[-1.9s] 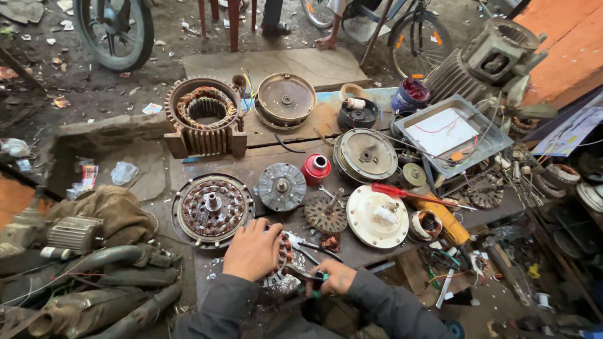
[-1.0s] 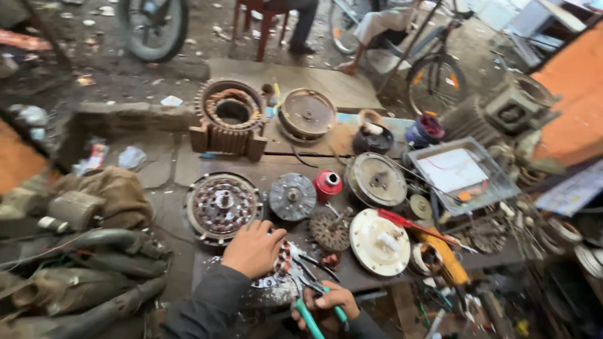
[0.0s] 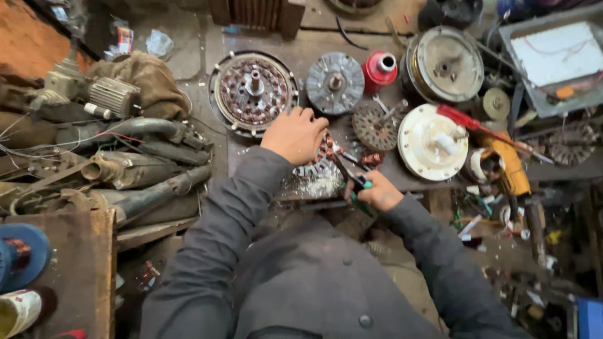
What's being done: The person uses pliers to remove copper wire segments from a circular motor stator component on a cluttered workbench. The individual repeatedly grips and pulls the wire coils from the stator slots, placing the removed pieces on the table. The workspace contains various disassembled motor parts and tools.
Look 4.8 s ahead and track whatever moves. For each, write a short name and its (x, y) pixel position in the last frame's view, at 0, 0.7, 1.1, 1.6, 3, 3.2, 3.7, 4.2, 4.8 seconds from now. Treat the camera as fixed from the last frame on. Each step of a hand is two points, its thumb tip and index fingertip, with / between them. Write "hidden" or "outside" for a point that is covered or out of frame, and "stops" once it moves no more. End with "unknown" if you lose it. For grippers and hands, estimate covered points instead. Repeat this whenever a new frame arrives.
green-handled pliers: (351, 179) (376, 177) (407, 169) (371, 172) (349, 170) (352, 186) (402, 163) (366, 171) (359, 154)
small stator with copper coils: (311, 152) (308, 154) (304, 155) (305, 157) (304, 160) (310, 168) (303, 155) (306, 159) (307, 159)
left hand: (323, 135)/(322, 125) (319, 141)/(325, 131) (319, 146)/(319, 125) (319, 142)/(318, 124) (316, 150)/(322, 135) (318, 158)/(329, 142) (321, 152)/(315, 127) (314, 146)/(319, 127) (321, 149)/(328, 131)
right hand: (361, 198)/(349, 195) (377, 202)/(365, 187) (409, 180)/(415, 176) (371, 197)/(369, 176) (361, 187)/(356, 174) (362, 206)/(347, 204) (408, 173)/(411, 164) (380, 192)/(379, 173) (366, 174)/(364, 155)

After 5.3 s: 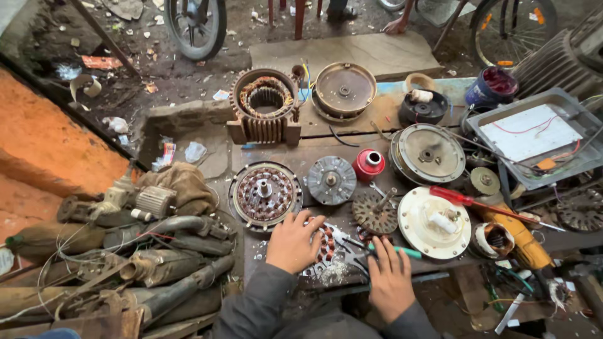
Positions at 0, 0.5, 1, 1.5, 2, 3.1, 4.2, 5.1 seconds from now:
green-handled pliers: (366, 256) (352, 279) (355, 277) (366, 275) (362, 274) (369, 259) (365, 275) (364, 267)
left hand: (319, 236)/(321, 219) (318, 233)/(318, 217) (319, 235)/(317, 218) (323, 234)/(315, 216) (337, 242)/(317, 206) (332, 236)/(320, 218) (334, 245)/(328, 224) (326, 235)/(326, 219)
right hand: (375, 275)/(372, 256) (358, 290)/(358, 273) (365, 298)/(362, 282) (377, 296)/(371, 278) (377, 295)/(367, 275) (382, 285)/(372, 260) (379, 297)/(361, 287) (373, 284)/(361, 279)

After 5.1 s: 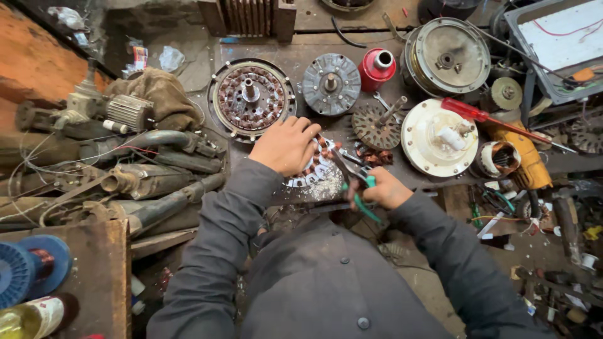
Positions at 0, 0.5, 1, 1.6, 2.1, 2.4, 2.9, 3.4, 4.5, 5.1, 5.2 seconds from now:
green-handled pliers: (355, 181) (392, 172) (397, 158) (360, 178) (362, 196) (369, 202) (369, 173) (359, 174) (400, 165) (363, 167) (359, 166)
right hand: (363, 198)/(351, 193) (398, 194)/(396, 172) (409, 175)/(411, 167) (375, 200)/(372, 179) (370, 214)/(357, 210) (381, 217)/(363, 201) (373, 187)/(371, 170) (374, 191)/(367, 175) (412, 186)/(412, 170) (371, 180)/(370, 169) (371, 182)/(368, 168)

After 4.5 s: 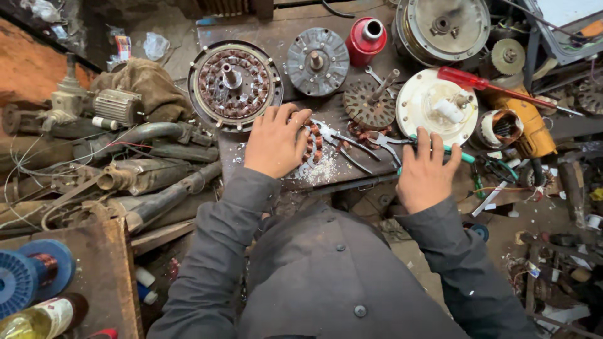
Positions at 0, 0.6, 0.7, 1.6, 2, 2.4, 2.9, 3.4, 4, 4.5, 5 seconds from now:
green-handled pliers: (396, 146) (357, 151) (354, 151) (360, 166) (348, 178) (349, 188) (354, 149) (361, 169) (393, 141) (364, 145) (368, 142)
right hand: (409, 168)/(409, 151) (366, 164)/(365, 153) (366, 167)/(363, 152) (372, 185)/(362, 163) (359, 196)/(350, 172) (367, 205)/(348, 196) (366, 168)/(357, 150) (364, 188)/(356, 178) (406, 157)/(409, 142) (381, 162)/(373, 145) (381, 161)/(374, 143)

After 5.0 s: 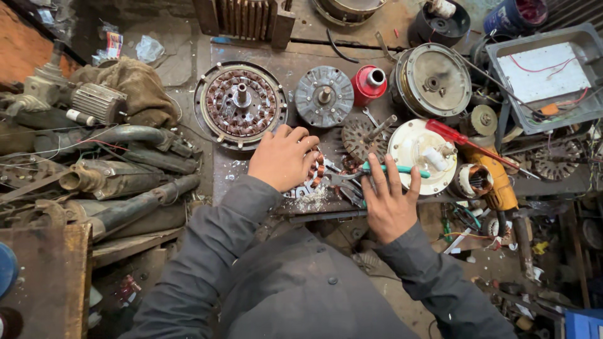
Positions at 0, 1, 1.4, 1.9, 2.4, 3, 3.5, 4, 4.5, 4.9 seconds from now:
green-handled pliers: (362, 174) (350, 194) (343, 224) (375, 182) (379, 196) (354, 189) (347, 190) (354, 206) (343, 206) (343, 199)
small stator with copper coils: (301, 171) (302, 170) (299, 175) (289, 164) (295, 173) (302, 175) (303, 175) (296, 170) stops
left hand: (315, 155)/(313, 143) (316, 154)/(317, 144) (310, 166)/(319, 151) (300, 162)/(281, 132) (311, 166)/(304, 141) (316, 163)/(307, 143) (321, 162)/(315, 143) (307, 148)/(297, 134) (306, 151)/(295, 138) (306, 154)/(295, 138)
right hand: (372, 193)/(367, 176) (362, 210)/(359, 192) (353, 225)/(343, 222) (387, 194)/(390, 189) (395, 207)/(397, 190) (360, 205)/(359, 191) (355, 208)/(357, 190) (364, 224)/(365, 206) (347, 220)/(346, 203) (357, 225)/(351, 203)

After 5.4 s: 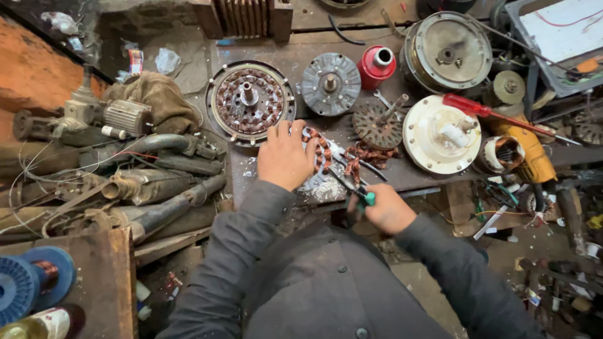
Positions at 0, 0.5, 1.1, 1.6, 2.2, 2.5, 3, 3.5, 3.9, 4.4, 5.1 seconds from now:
green-handled pliers: (359, 194) (350, 184) (368, 177) (363, 189) (367, 175) (360, 165) (355, 181) (350, 186) (378, 191) (376, 165) (354, 171)
small stator with copper coils: (306, 157) (308, 159) (307, 160) (305, 162) (301, 159) (300, 162) (303, 166) (304, 169) (297, 165) (300, 167) (302, 165)
copper coil piece: hidden hidden hidden hidden hidden hidden hidden (324, 179) (349, 173) (344, 170) hidden
left hand: (315, 142)/(301, 125) (317, 143)/(304, 129) (320, 146)/(308, 130) (318, 148)/(311, 131) (310, 148)/(312, 130) (311, 150)/(313, 133) (314, 151)/(318, 137) (317, 154)/(321, 139) (307, 151)/(305, 118) (311, 152)/(303, 132) (314, 149)/(308, 131)
right hand: (365, 210)/(352, 199) (364, 208)/(357, 191) (380, 190)/(370, 170) (371, 199)/(359, 187) (382, 191)/(377, 173) (365, 182)/(363, 166) (375, 205)/(369, 184) (364, 200)/(358, 189) (379, 201)/(373, 186) (393, 184)/(394, 167) (365, 178)/(365, 165)

